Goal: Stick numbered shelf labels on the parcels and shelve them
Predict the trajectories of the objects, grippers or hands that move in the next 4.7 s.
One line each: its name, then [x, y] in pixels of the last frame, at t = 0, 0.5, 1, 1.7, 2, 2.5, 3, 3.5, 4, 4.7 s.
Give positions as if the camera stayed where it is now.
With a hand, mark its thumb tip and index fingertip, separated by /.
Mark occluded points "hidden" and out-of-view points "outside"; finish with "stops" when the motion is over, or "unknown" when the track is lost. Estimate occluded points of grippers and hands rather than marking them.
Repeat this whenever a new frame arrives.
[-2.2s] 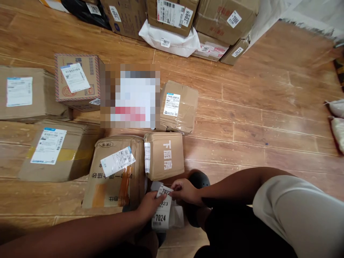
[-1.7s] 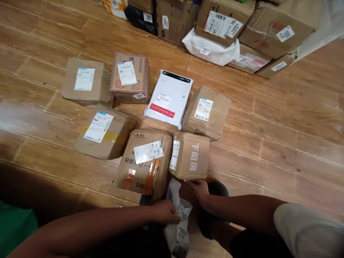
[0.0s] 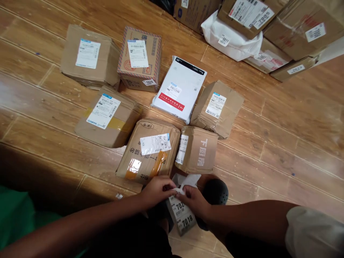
strip of numbered labels: [182, 210] [165, 216] [175, 226] [162, 206] [162, 206] [158, 179] [153, 183] [149, 186] [151, 206] [146, 206]
label sticker 7024: hidden hidden hidden hidden hidden hidden [145, 167] [139, 167] [90, 155] [92, 151]
left hand: [177, 192]/[176, 192] [153, 198]/[153, 200] [132, 192]/[132, 195] [130, 186]/[133, 185] [130, 184]/[127, 186] [125, 176]/[123, 171] [141, 165]/[142, 162] [136, 163]/[137, 164] [89, 154]/[91, 154] [100, 149]/[89, 145]
right hand: [176, 194]/[183, 198] [161, 210]/[164, 212] [170, 221]/[173, 223] [157, 199]/[159, 201] [157, 200]/[158, 201] [157, 175]/[156, 179] [151, 176]/[151, 178] [145, 177]/[148, 179] [141, 197]/[148, 196] [135, 199]/[143, 196]

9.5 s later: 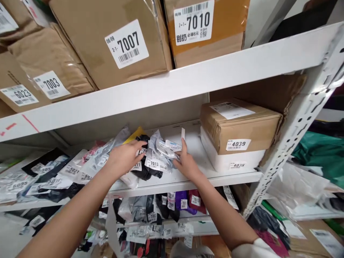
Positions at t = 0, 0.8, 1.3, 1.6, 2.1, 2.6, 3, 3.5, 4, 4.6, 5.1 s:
strip of numbered labels: [112, 222] [115, 196] [112, 191] [113, 192] [135, 193] [159, 193] [168, 194] [167, 198] [165, 193] [178, 217] [215, 231]
label sticker 7018: [183, 134] [181, 138] [156, 159] stops
label sticker 7019: hidden hidden hidden hidden hidden [158, 189] [167, 184] [163, 182] [168, 163] stops
label sticker 7014: hidden hidden hidden hidden hidden hidden [172, 193] [167, 192] [163, 184] [179, 210] [214, 221]
small clear plastic parcel: [170, 147] [171, 155] [175, 157] stops
left hand: [143, 152]/[146, 144] [151, 162]/[155, 159] [147, 161]/[147, 156] [148, 161]/[149, 163] [140, 168]/[147, 165] [158, 181]/[155, 173] [163, 177]/[161, 171] [164, 185]/[159, 172] [157, 186]/[159, 185] [174, 213]/[175, 212] [210, 208]/[209, 206]
right hand: [175, 161]/[183, 139] [171, 162]/[181, 142] [157, 159]/[162, 159] [158, 162]/[160, 157] [168, 168]/[174, 155] [162, 188]/[161, 184] [172, 175]/[172, 174] [169, 171]/[169, 171] [170, 161]/[173, 150] [179, 213]/[181, 212] [216, 223]/[216, 224]

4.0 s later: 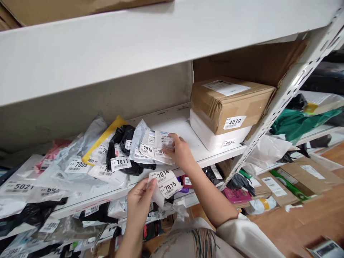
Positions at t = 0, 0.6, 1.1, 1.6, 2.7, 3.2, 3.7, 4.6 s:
strip of numbered labels: [166, 185] [180, 203] [210, 203] [221, 209] [207, 190] [216, 197] [207, 187] hidden
label sticker 7014: [162, 176] [179, 196] [209, 195] [220, 197] hidden hidden hidden hidden
left hand: [156, 180]/[157, 178] [175, 200]/[175, 199] [203, 185]/[202, 184] [218, 186]/[208, 177] [204, 177]/[207, 172] [204, 179]/[203, 172] [202, 177]/[205, 180] [206, 176]/[204, 176]
right hand: [165, 150]/[167, 138] [181, 199]/[181, 197] [212, 197]/[211, 198] [221, 201]/[220, 202] [207, 181]/[207, 180] [217, 194]/[216, 196] unknown

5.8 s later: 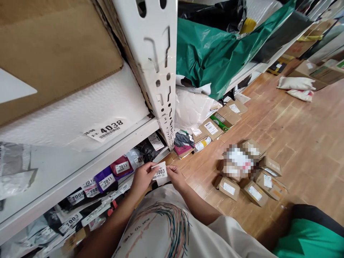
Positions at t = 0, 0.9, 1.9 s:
strip of numbered labels: [160, 173] [161, 172] [148, 190]
left hand: [159, 167]/[159, 167] [158, 170]/[160, 170] [147, 186]/[144, 195]
right hand: [165, 167]/[163, 172] [164, 170]/[164, 168] [146, 169]/[145, 158]

